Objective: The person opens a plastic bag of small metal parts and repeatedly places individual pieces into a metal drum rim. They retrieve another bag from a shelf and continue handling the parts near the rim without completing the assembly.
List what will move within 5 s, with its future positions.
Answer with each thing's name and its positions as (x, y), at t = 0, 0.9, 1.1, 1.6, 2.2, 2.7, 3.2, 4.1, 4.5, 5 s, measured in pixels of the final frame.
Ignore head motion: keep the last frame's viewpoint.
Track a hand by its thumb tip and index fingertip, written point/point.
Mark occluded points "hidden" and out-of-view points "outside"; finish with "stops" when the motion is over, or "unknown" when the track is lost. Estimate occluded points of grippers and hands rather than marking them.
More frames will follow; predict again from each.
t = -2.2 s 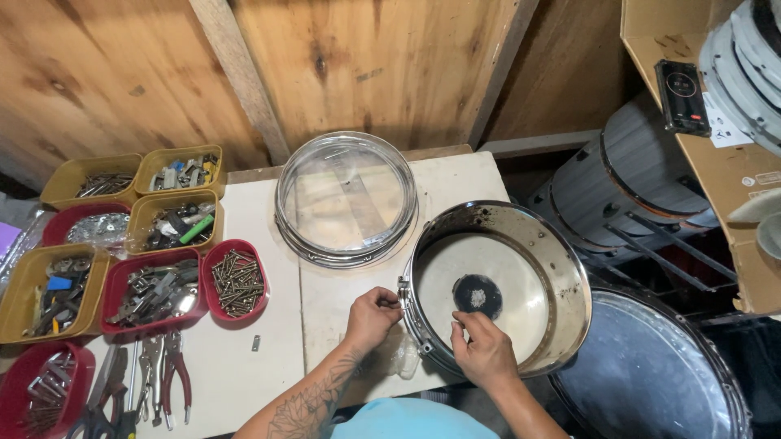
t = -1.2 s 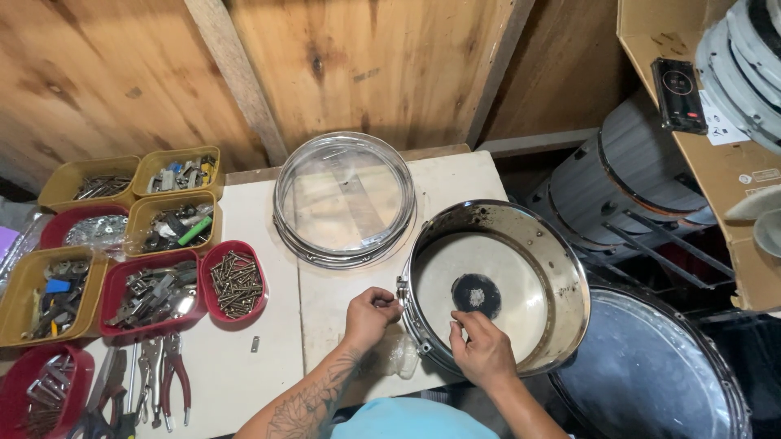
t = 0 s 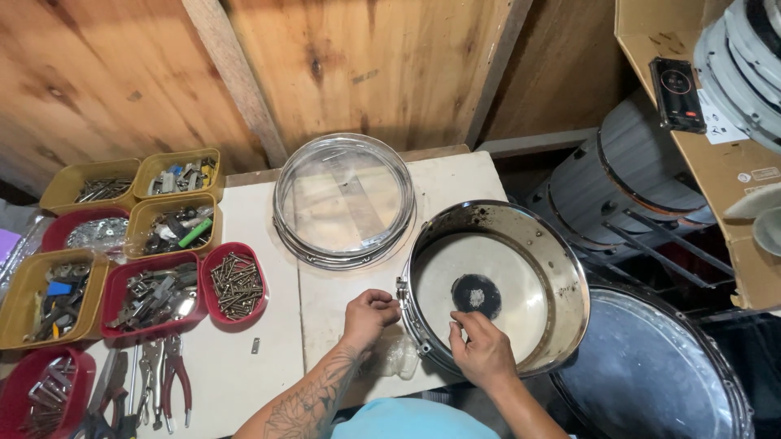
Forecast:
clear plastic bag of screws: (390, 359) (390, 359) (390, 359) (390, 359) (378, 353) (352, 376) (338, 377) (366, 377) (369, 372) (380, 364)
left hand: (400, 312)/(392, 300) (397, 307)/(391, 304) (398, 309)/(391, 304) (390, 311)/(389, 300) (381, 340)/(376, 345) (352, 367)/(348, 377) (302, 344)/(313, 367) (350, 358)/(360, 367) (334, 366)/(336, 378) (361, 375)/(367, 345)
right hand: (454, 326)/(452, 315) (454, 326)/(453, 314) (455, 326)/(453, 314) (454, 327)/(452, 315) (428, 361)/(419, 349) (362, 359)/(368, 365) (357, 389)/(327, 367) (384, 386)/(376, 371) (387, 372)/(375, 364) (387, 373)/(374, 353)

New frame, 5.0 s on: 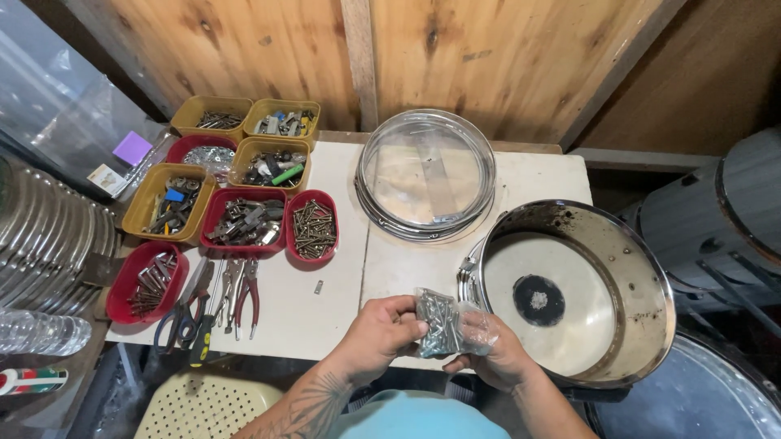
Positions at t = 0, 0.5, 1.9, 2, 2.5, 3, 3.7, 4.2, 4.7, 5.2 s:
clear plastic bag of screws: (447, 326) (450, 328) (452, 347) (454, 347) (458, 348) (461, 351) (443, 335) (434, 360) (447, 356) (460, 358)
left hand: (430, 329)/(438, 305) (424, 323)/(439, 308) (429, 328)/(431, 323) (432, 333)/(432, 324) (434, 345)/(434, 330) (433, 343)/(441, 333) (418, 316)/(429, 314) (403, 299)/(435, 358) (421, 348)/(440, 319) (435, 363)/(448, 320)
right hand: (450, 338)/(437, 318) (452, 330)/(435, 323) (456, 346)/(440, 342) (458, 349)/(443, 344) (455, 352)/(444, 332) (452, 359)/(448, 335) (452, 330)/(442, 315) (436, 371)/(421, 352) (486, 376)/(455, 348) (475, 373)/(465, 349)

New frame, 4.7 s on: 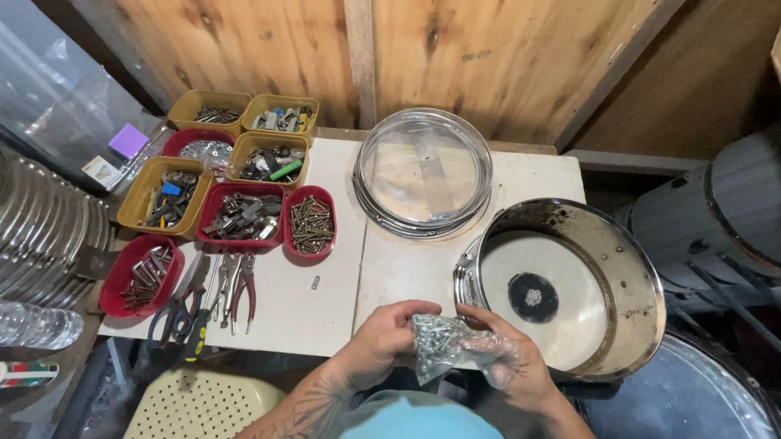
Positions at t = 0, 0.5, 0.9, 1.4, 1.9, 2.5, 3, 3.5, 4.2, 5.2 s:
clear plastic bag of screws: (449, 346) (462, 349) (467, 350) (468, 351) (465, 356) (465, 355) (466, 357) (460, 358) (421, 341) (405, 300)
left hand: (423, 339)/(441, 311) (437, 353)/(449, 313) (439, 352)/(452, 314) (443, 351)/(451, 316) (443, 355)/(444, 324) (438, 356)/(454, 328) (442, 353)/(449, 327) (441, 351)/(441, 327) (424, 351)/(421, 335) (465, 317)/(464, 318)
right hand: (489, 364)/(457, 338) (477, 363)/(467, 339) (491, 359)/(468, 350) (482, 373)/(466, 332) (480, 371)/(469, 350) (470, 354)/(464, 331) (462, 359)/(459, 332) (458, 366)/(456, 341) (421, 336)/(421, 337) (468, 315)/(463, 323)

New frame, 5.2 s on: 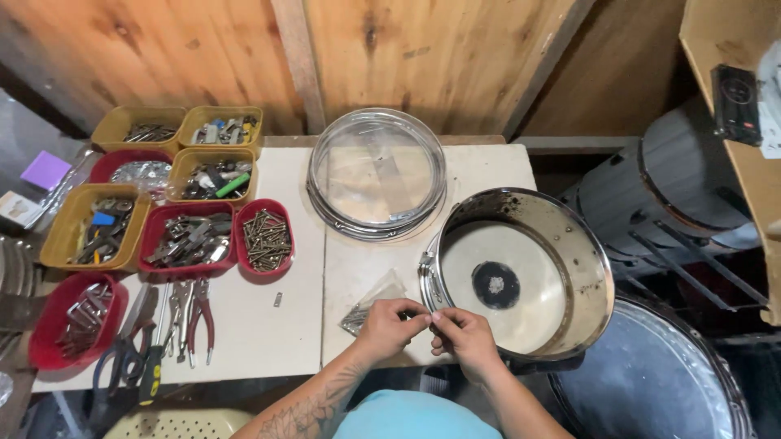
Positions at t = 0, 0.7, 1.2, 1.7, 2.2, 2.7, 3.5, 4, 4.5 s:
left hand: (429, 317)/(429, 318) (426, 285)/(425, 283) (426, 283)/(426, 281) (426, 284)/(427, 280) (426, 282)/(426, 278) (428, 291)/(431, 292) stops
right hand: (433, 314)/(429, 322) (484, 307)/(482, 296) stops

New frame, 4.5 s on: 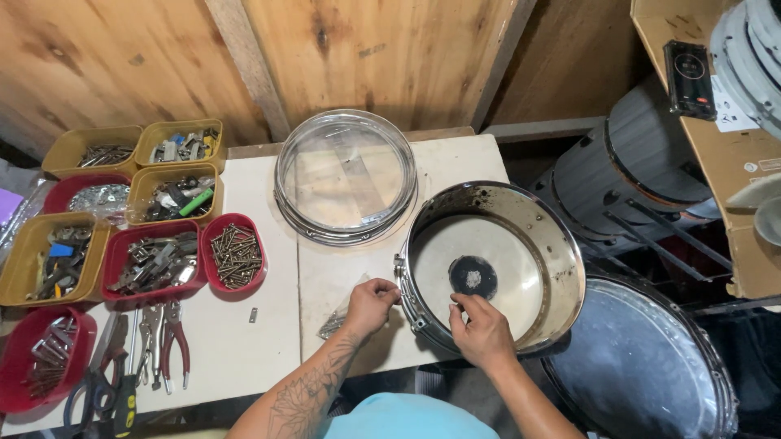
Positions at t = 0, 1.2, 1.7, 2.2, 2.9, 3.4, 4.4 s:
clear plastic bag of screws: (339, 318) (339, 318) (339, 318) (339, 318) (341, 319) (327, 327) (323, 350)
left hand: (398, 290)/(399, 293) (401, 292)/(396, 288) (403, 298)/(396, 285) (390, 283)/(384, 277) (279, 342)/(271, 332) (311, 334)/(317, 319) (304, 350)/(323, 344)
right hand: (454, 308)/(453, 296) (454, 309)/(453, 296) (454, 309)/(453, 296) (454, 309)/(453, 295) (354, 282)/(350, 302) (331, 332)/(323, 305) (324, 355)/(323, 324)

